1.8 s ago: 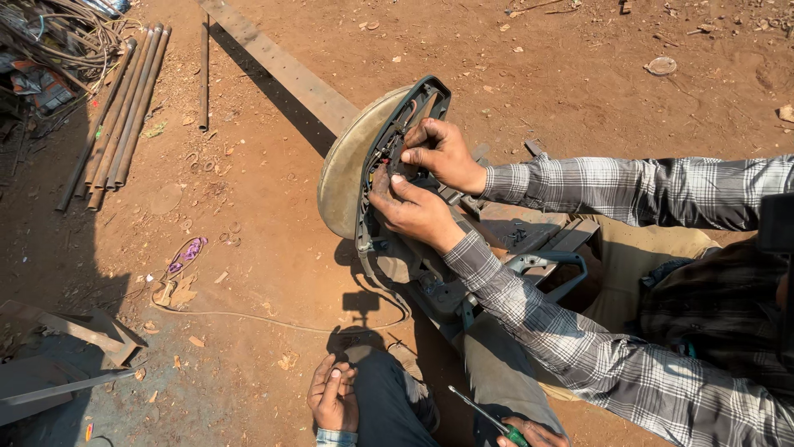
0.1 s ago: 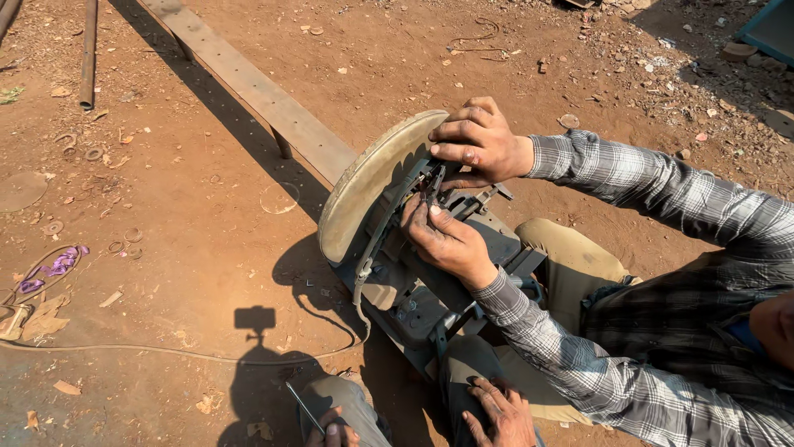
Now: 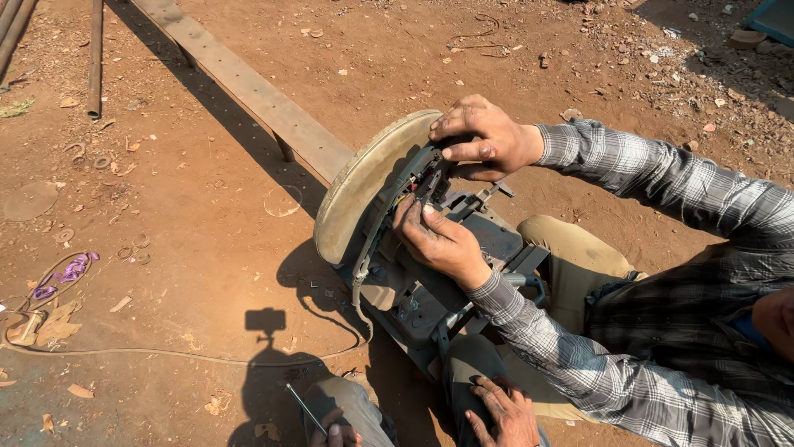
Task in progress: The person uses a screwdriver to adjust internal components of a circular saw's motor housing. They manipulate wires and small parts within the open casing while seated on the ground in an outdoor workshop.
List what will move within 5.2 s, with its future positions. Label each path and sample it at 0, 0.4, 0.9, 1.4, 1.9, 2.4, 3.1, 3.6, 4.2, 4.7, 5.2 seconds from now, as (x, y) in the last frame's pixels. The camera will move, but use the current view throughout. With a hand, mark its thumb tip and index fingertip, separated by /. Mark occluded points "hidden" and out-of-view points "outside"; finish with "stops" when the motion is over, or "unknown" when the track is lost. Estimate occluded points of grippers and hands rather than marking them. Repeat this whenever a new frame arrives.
green-handled screwdriver: (319, 426) (317, 428) (320, 429) (322, 429) (326, 425) outside outside outside outside outside outside
left hand: (334, 415)/(339, 400) (333, 420)/(337, 406) (333, 424)/(338, 409) (334, 423)/(340, 408) (336, 423)/(343, 408) (325, 436)/(332, 420) outside/(315, 441) outside outside outside outside/(335, 436)
right hand: (457, 380)/(459, 353) (473, 419)/(478, 393) (474, 419)/(480, 395) (477, 420)/(483, 391) (479, 418)/(482, 401) (428, 239)/(431, 233) (424, 200)/(424, 193) (464, 204)/(459, 194) (460, 205)/(454, 194) (437, 206)/(425, 195) (424, 204)/(417, 198)

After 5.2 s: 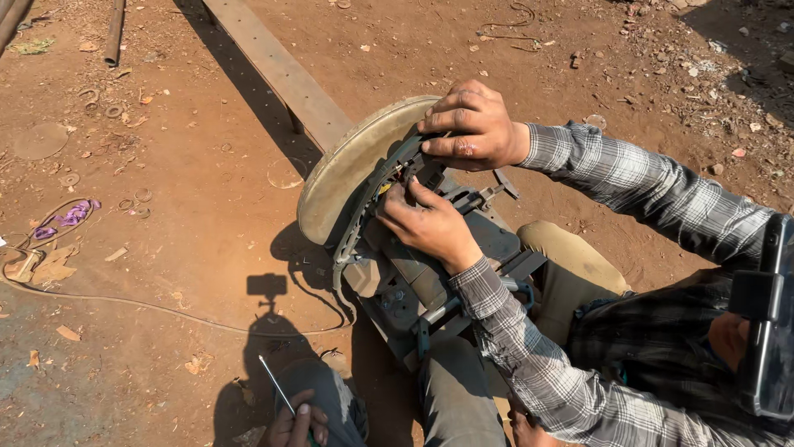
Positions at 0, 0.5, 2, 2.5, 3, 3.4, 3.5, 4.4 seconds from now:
green-handled screwdriver: (290, 406) (290, 399) (304, 399) (307, 397) (307, 397) (306, 393) stops
left hand: (304, 407)/(310, 391) (301, 400)/(311, 388) (312, 394)/(319, 385) (319, 395)/(325, 383) (319, 395)/(325, 381) (318, 392)/(325, 379) stops
right hand: (432, 154)/(426, 145) (436, 152)/(433, 141) (452, 153)/(450, 141) (447, 152)/(443, 144) (445, 150)/(428, 121) (446, 200)/(446, 189) (450, 185)/(451, 175) (428, 168)/(431, 162)

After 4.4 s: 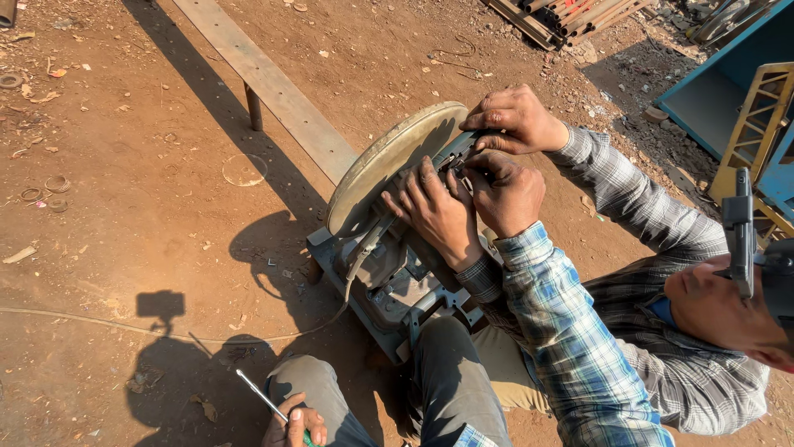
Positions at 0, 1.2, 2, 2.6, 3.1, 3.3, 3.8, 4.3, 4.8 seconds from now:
green-handled screwdriver: (282, 416) (283, 413) (279, 410) (274, 410) (273, 413) (268, 414) (340, 363) (519, 268) (508, 237)
left hand: (297, 411)/(302, 401) (298, 409)/(301, 397) (293, 408)/(297, 393) (287, 407)/(292, 393) (285, 407)/(290, 395) (279, 410)/(286, 396) (342, 364)/(360, 355) (540, 286)/(546, 276) (511, 243)/(521, 238)
right hand: (467, 171)/(469, 165) (464, 172)/(466, 167) (466, 167)/(469, 162) (465, 159)/(470, 167) (467, 164)/(474, 162) (465, 164)/(474, 162) (489, 354)/(491, 341) (546, 328)/(567, 303) (537, 291)/(554, 268)

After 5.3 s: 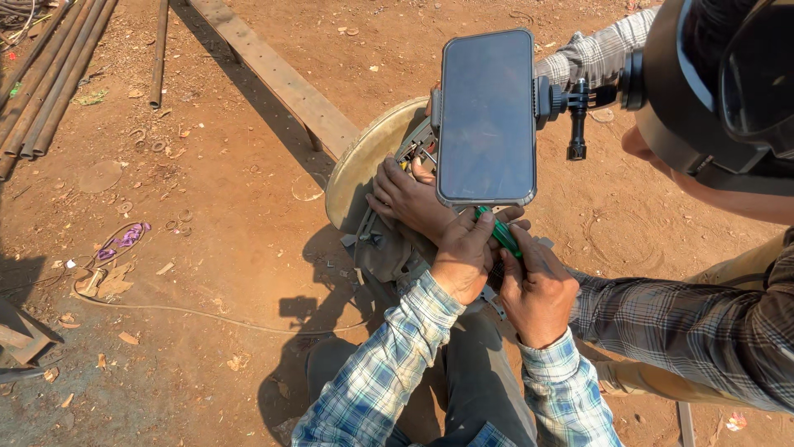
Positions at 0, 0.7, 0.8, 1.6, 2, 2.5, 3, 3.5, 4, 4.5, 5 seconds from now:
left hand: (485, 212)/(504, 210) (485, 221)/(484, 224) (486, 220)/(481, 222) (426, 162)/(410, 163) (426, 162)/(410, 158) (410, 155)/(390, 161) (411, 154)/(389, 160) (473, 200)/(471, 192) (484, 218)/(480, 212) (406, 167)/(386, 168) (420, 177)/(399, 168)
right hand: (507, 251)/(516, 225) (520, 252)/(511, 228) (512, 247)/(517, 230) (522, 224)/(530, 238) (521, 234)/(530, 222) (519, 241)/(531, 225) (518, 244)/(529, 225) (516, 243)/(529, 229) (516, 244)/(525, 236) (514, 254)/(524, 243) (518, 241)/(526, 232)

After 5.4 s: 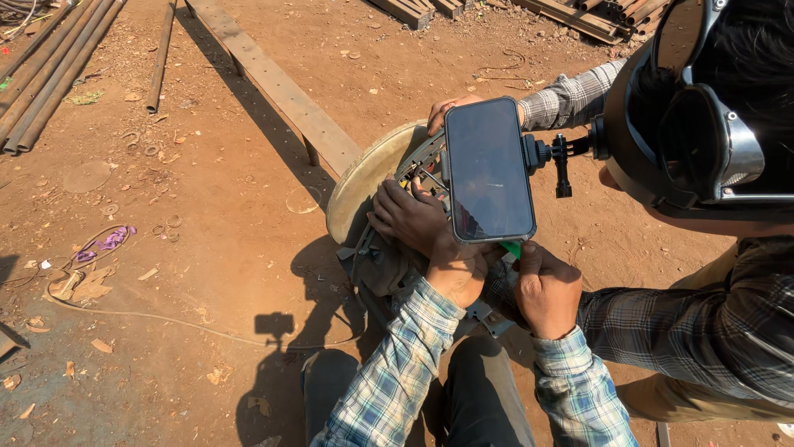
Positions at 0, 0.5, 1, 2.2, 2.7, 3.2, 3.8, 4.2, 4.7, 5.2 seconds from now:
green-handled screwdriver: (479, 221) (478, 219) (469, 221) (306, 421) (301, 408) (322, 419) outside outside outside (361, 420)
left hand: (414, 174)/(390, 175) (416, 172)/(392, 175) (464, 200)/(473, 194) (335, 420)/(317, 392) (336, 410)/(318, 388) (352, 411)/(330, 391) (374, 434)/(357, 415) outside/(366, 436) outside (383, 407)/(359, 395)
right hand: (524, 242)/(523, 249) (522, 242)/(522, 249) (509, 239)/(515, 254) (435, 265)/(433, 246) (453, 167)/(446, 160) (442, 186)/(444, 181) (497, 186)/(495, 179) (538, 209)/(528, 209) (486, 210)/(491, 194) (448, 160)/(435, 149)

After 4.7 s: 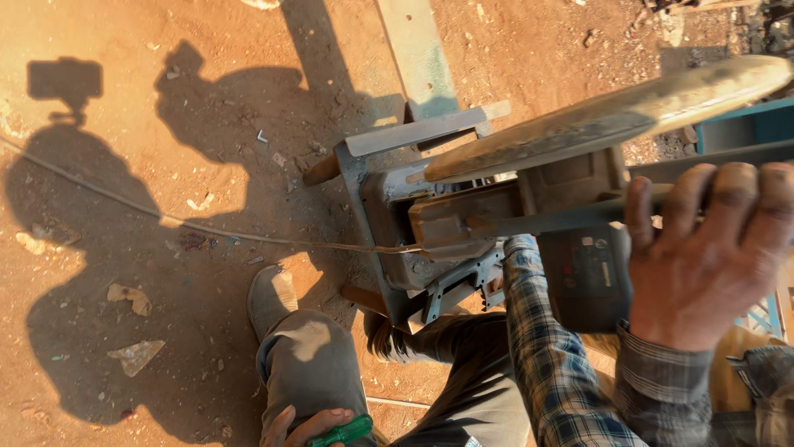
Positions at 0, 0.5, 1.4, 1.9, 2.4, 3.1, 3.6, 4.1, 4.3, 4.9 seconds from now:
green-handled screwdriver: (305, 444) (276, 360) (253, 347) (249, 352) (248, 350) (256, 350) (255, 349) (423, 340) (619, 332) (584, 222)
left hand: (336, 434)/(344, 426) (311, 350)/(278, 326) (300, 348)/(268, 313) (298, 351)/(265, 316) (296, 350)/(264, 315) (302, 349)/(271, 316) (301, 351)/(271, 318) (461, 377)/(457, 334) (634, 368)/(630, 332) (492, 101)/(473, 86)
right hand: (660, 211)/(697, 197) (702, 106)/(708, 72) (703, 131)/(698, 125) (688, 124)/(698, 113) (677, 118)/(684, 108) (674, 114)/(670, 110) (685, 110)/(681, 106) (630, 363)/(629, 330) (628, 419)/(635, 378) (729, 371)/(790, 361)

